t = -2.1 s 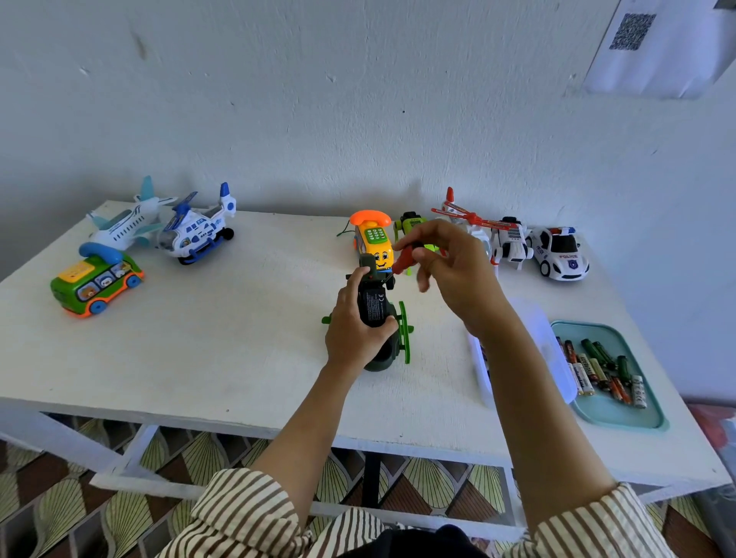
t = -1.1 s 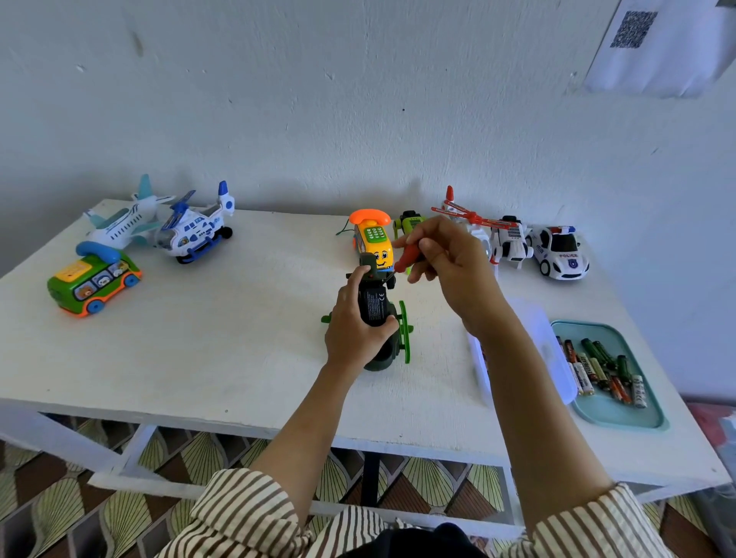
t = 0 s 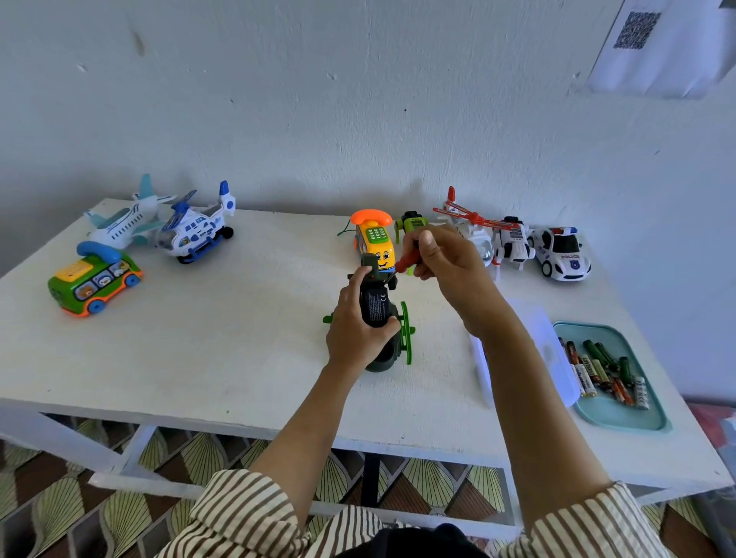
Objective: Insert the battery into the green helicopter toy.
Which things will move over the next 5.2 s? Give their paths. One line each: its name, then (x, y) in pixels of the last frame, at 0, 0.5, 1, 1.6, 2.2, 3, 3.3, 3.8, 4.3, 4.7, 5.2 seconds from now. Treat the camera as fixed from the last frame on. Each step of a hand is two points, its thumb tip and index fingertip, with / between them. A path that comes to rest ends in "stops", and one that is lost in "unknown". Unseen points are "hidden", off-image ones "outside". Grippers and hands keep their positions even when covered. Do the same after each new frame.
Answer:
right hand: (417, 233)/(401, 255) (417, 233)/(406, 251) (421, 236)/(405, 255) (423, 243)/(409, 242) (435, 229)/(417, 242) (424, 238)/(420, 237) (422, 233)/(407, 245) (416, 245)/(409, 249) (422, 238)/(408, 238) (420, 243)/(412, 255) (421, 242)/(406, 243)

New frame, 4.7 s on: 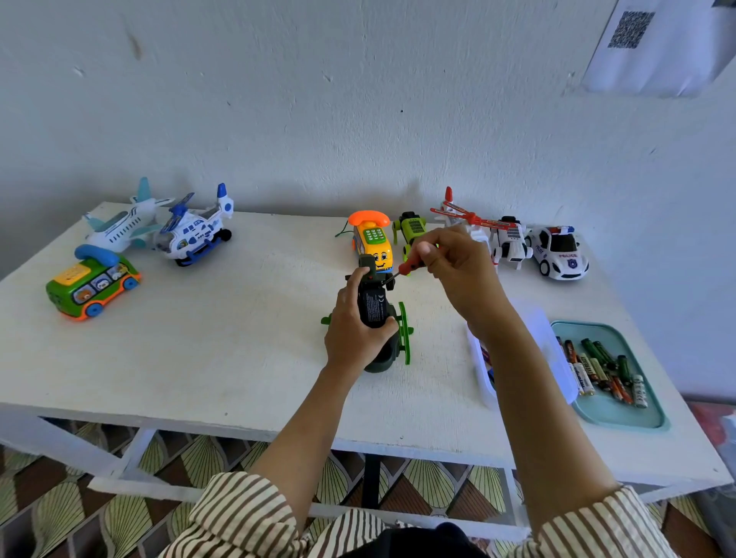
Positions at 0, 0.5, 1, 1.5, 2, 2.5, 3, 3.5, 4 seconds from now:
right hand: (416, 244)/(408, 255) (417, 243)/(402, 243) (412, 246)/(406, 244) (421, 242)/(410, 236) (424, 239)/(414, 227) (420, 246)/(409, 241) stops

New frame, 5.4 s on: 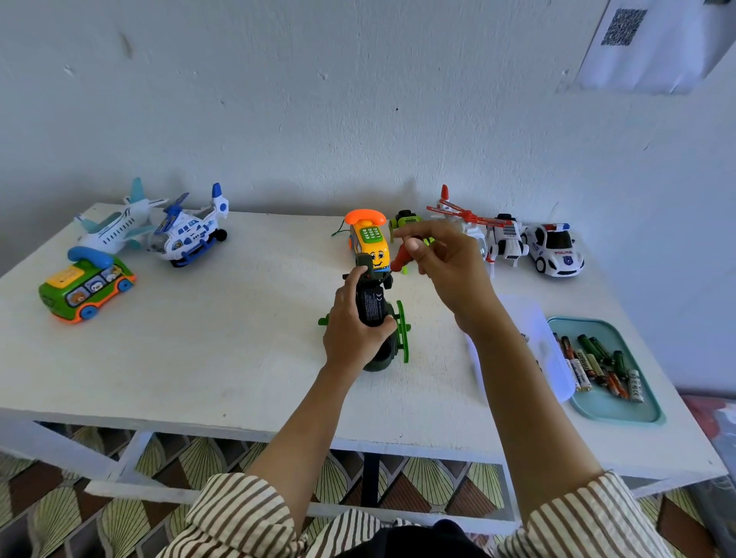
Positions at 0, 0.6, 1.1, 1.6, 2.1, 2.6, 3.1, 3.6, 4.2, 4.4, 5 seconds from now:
red-handled screwdriver: (401, 258) (406, 253) (407, 251) (405, 255) (411, 259) (423, 269) (435, 268) (422, 264) (415, 255) stops
right hand: (407, 237)/(397, 235) (428, 236)/(408, 236) (430, 233)/(413, 234) (429, 241)/(408, 240) (423, 243)/(407, 248) (430, 262)/(417, 256) (445, 254)/(429, 251) (425, 255)/(413, 251) (421, 236)/(409, 245) (407, 237)/(399, 239) (429, 238)/(416, 235)

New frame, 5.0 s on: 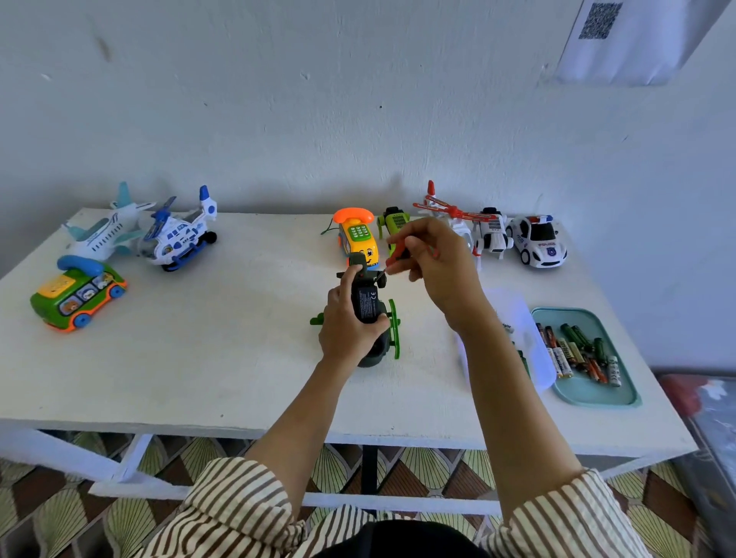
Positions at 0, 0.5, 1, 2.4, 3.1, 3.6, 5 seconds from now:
green toy helicopter: (367, 313) (360, 313) (331, 315) (333, 317) (333, 316) (341, 313) (372, 318)
red-handled screwdriver: (394, 255) (419, 258) (400, 317) (410, 324) stops
blue and yellow battery: hidden hidden hidden (330, 302) (334, 313) (348, 304) (549, 321)
left hand: (384, 314)/(357, 267) (381, 313)/(353, 265) (348, 311)/(312, 269) (358, 339)/(332, 274) (362, 339)/(324, 271) (372, 329)/(330, 272) (394, 341)/(368, 271)
right hand: (412, 240)/(399, 238) (436, 254)/(421, 247) (409, 332)/(391, 325) (332, 313)/(352, 291) (333, 294)/(329, 280) (345, 289)/(348, 278) (382, 315)/(373, 315)

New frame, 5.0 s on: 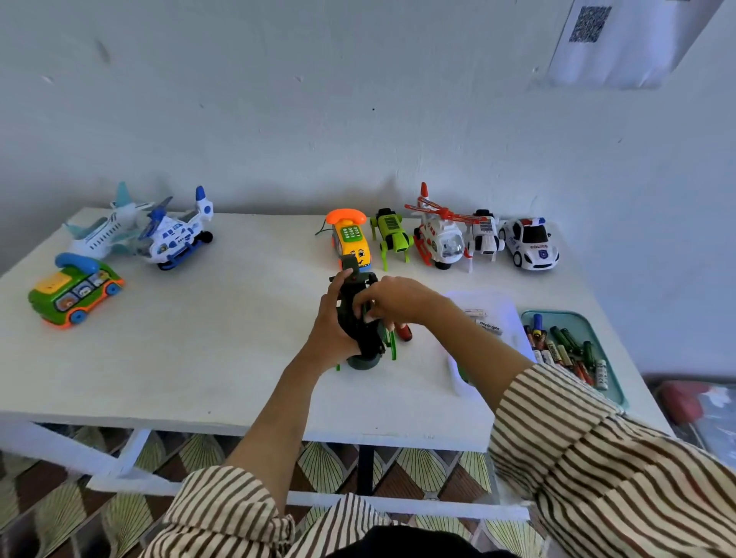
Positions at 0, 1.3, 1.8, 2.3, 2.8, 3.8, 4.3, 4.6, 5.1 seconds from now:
green toy helicopter: (359, 318) (361, 318) (358, 318) (331, 318) stops
red-handled screwdriver: (404, 330) (404, 330) (404, 330) (390, 311) (373, 274) (336, 283) (342, 244) (362, 242) (385, 330)
green battery: (363, 308) (557, 329) hidden hidden hidden hidden hidden hidden hidden
left hand: (380, 341)/(356, 271) (380, 343)/(360, 270) (382, 345)/(354, 269) (355, 343)/(321, 271) (355, 347)/(330, 276) stops
right hand: (369, 315)/(360, 315) (563, 339)/(554, 321) (539, 317)/(532, 301) (405, 334)/(395, 312) (378, 256)/(381, 261) (332, 284)/(337, 279) (340, 242)/(348, 247) (374, 227)/(374, 231) (393, 344)/(379, 337)

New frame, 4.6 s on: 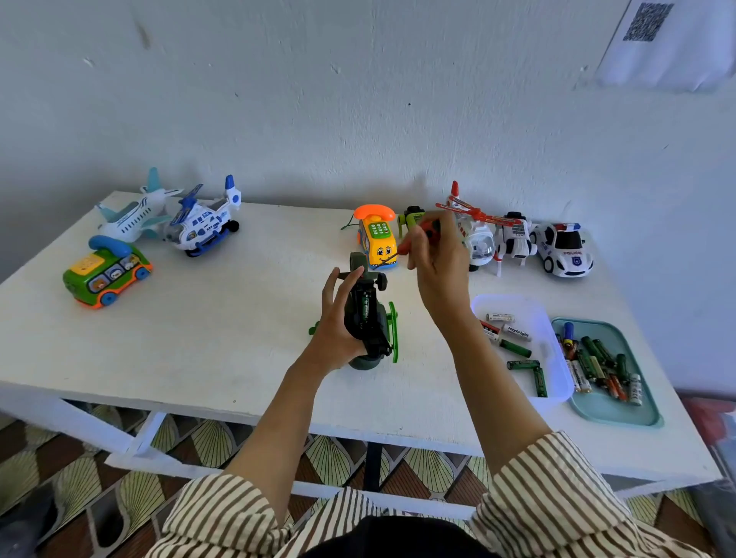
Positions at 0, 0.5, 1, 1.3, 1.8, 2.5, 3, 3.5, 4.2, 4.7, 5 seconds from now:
green toy helicopter: (366, 316) (365, 316) (364, 317) (363, 317) (382, 314) (406, 318) stops
red-handled screwdriver: (412, 242) (414, 330) (435, 333) (453, 335) (453, 335) (453, 335) (453, 335) (453, 335) hidden hidden hidden
green battery: (366, 307) (364, 306) (364, 307) (371, 304) (501, 276) (569, 331) hidden hidden hidden hidden hidden
green battery: (523, 364) (523, 364) (523, 364) (523, 364) (523, 364) (523, 364) (515, 360) (414, 303) (402, 304) stops
left hand: (378, 344)/(364, 273) (380, 344)/(365, 271) (380, 341)/(363, 271) (379, 338)/(362, 275) (398, 343)/(379, 269) (423, 346)/(409, 270) (424, 346)/(407, 270) (415, 346)/(409, 276) (414, 343)/(406, 276) stops
right hand: (415, 225)/(414, 230) (419, 345)/(404, 336) (375, 298)/(365, 288) (369, 313)/(373, 302) (509, 280)/(506, 270) (575, 338)/(564, 327) (527, 367)/(513, 361) (414, 300)/(423, 292) (399, 301)/(417, 269) (398, 298)/(403, 285) (404, 300)/(406, 285)

